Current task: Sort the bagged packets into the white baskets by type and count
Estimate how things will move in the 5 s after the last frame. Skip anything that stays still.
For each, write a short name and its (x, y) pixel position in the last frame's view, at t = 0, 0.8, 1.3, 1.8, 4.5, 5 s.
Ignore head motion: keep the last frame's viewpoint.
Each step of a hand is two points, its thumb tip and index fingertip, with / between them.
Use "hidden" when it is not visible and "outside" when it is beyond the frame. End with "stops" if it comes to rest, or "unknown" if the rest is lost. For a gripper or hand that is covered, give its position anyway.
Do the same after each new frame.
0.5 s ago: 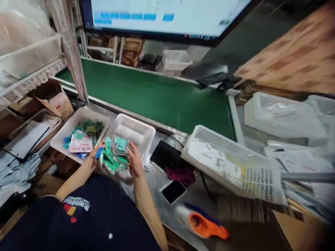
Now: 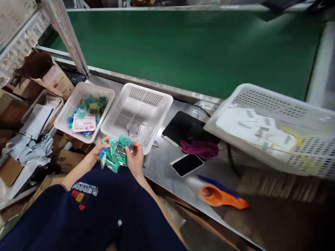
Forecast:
bunch of green and blue packets: (114, 153) (106, 144) (104, 137) (100, 139) (106, 140) (105, 136)
green bagged packet: hidden hidden (127, 140) (133, 114) hidden hidden
left hand: (111, 147)/(111, 141) (103, 140)/(101, 136) (103, 129)/(107, 126) (99, 131)/(106, 127) (107, 129)/(114, 126) (108, 127)/(115, 128)
right hand: (127, 147)/(131, 145) (110, 150)/(122, 142) (127, 139)/(133, 132) (133, 123)/(144, 120) (113, 149)/(108, 138) (122, 132)/(129, 115)

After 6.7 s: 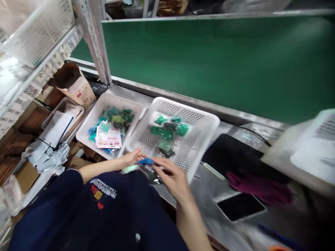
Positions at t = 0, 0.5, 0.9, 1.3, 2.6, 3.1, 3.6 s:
pink and white printed leaflet: (108, 138) (108, 138) (110, 125) (116, 123) hidden (228, 174) (228, 174)
bunch of mint, yellow and teal packets: hidden hidden hidden hidden (107, 109) (115, 125) (127, 149)
left hand: (143, 150)/(147, 160) (122, 126)/(118, 124) (108, 107)/(106, 106) (104, 103)/(102, 104) (109, 111)/(107, 108) unknown

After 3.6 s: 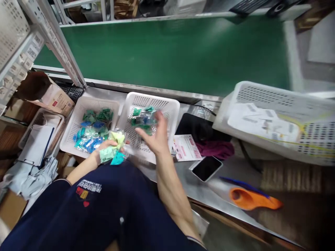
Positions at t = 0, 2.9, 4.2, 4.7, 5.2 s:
bunch of mint, yellow and teal packets: (114, 149) (128, 170) hidden hidden hidden
mint green bagged packet: hidden (132, 125) (138, 111) stops
bunch of blue packets: (90, 144) (90, 144) (114, 127) (116, 130) (118, 132)
teal bagged packet: hidden hidden (119, 138) (128, 141) (155, 130)
left hand: (122, 143)/(126, 143) (125, 141)/(138, 153) unknown
right hand: (134, 130)/(149, 112) (138, 137)/(142, 125) (118, 140)/(121, 140) (133, 140)/(136, 141) (126, 138)/(125, 133)

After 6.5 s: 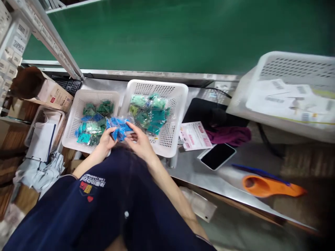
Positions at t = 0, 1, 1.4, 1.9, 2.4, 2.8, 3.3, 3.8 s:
bunch of blue packets: (120, 128) (118, 132) (147, 126) (147, 126) (147, 126) (147, 126) (147, 126) hidden
bunch of green, mint and blue packets: hidden hidden (93, 125) (95, 116) (115, 141) (118, 145) (116, 141) (114, 142)
mint green bagged packet: hidden hidden hidden hidden (122, 130) (138, 127) hidden hidden
right hand: (123, 138)/(123, 122) (135, 130)/(142, 118) (156, 126)/(176, 113) (147, 130)/(159, 118) (118, 130)/(119, 125) (144, 120)/(147, 119) (123, 138)/(125, 128) (117, 137)/(119, 126)

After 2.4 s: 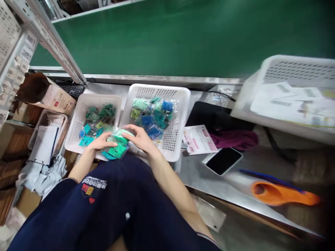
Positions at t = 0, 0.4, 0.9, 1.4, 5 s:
mint green bagged packet: (125, 134) (141, 130) hidden hidden hidden
left hand: (119, 145)/(120, 137) (123, 149)/(122, 139) (122, 140)/(120, 136) (119, 134)/(119, 132) (117, 148)/(124, 146)
right hand: (121, 134)/(121, 128) (146, 124)/(150, 123) (125, 142)/(127, 131) (120, 140)/(122, 129) (148, 127)/(150, 130)

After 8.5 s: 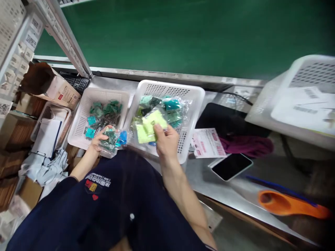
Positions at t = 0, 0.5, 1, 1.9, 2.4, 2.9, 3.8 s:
pair of yellow-green packets: (150, 126) (147, 115) (147, 115) hidden hidden hidden hidden
bunch of dark green packets: (109, 140) (116, 135) (121, 141) (125, 141) (128, 141) (163, 122) (163, 122)
pair of blue and teal packets: (122, 138) (133, 131) (161, 126) (171, 107) stops
teal bagged packet: hidden hidden (124, 132) (144, 133) (148, 113) stops
left hand: (107, 138)/(111, 128) (113, 133)/(120, 122) (118, 138)/(124, 127) unknown
right hand: (154, 122)/(151, 121) (127, 137)/(127, 129) (167, 127)/(175, 116) (152, 125)/(153, 129) (127, 141)/(133, 139) (159, 125)/(180, 113) (136, 136)/(143, 117)

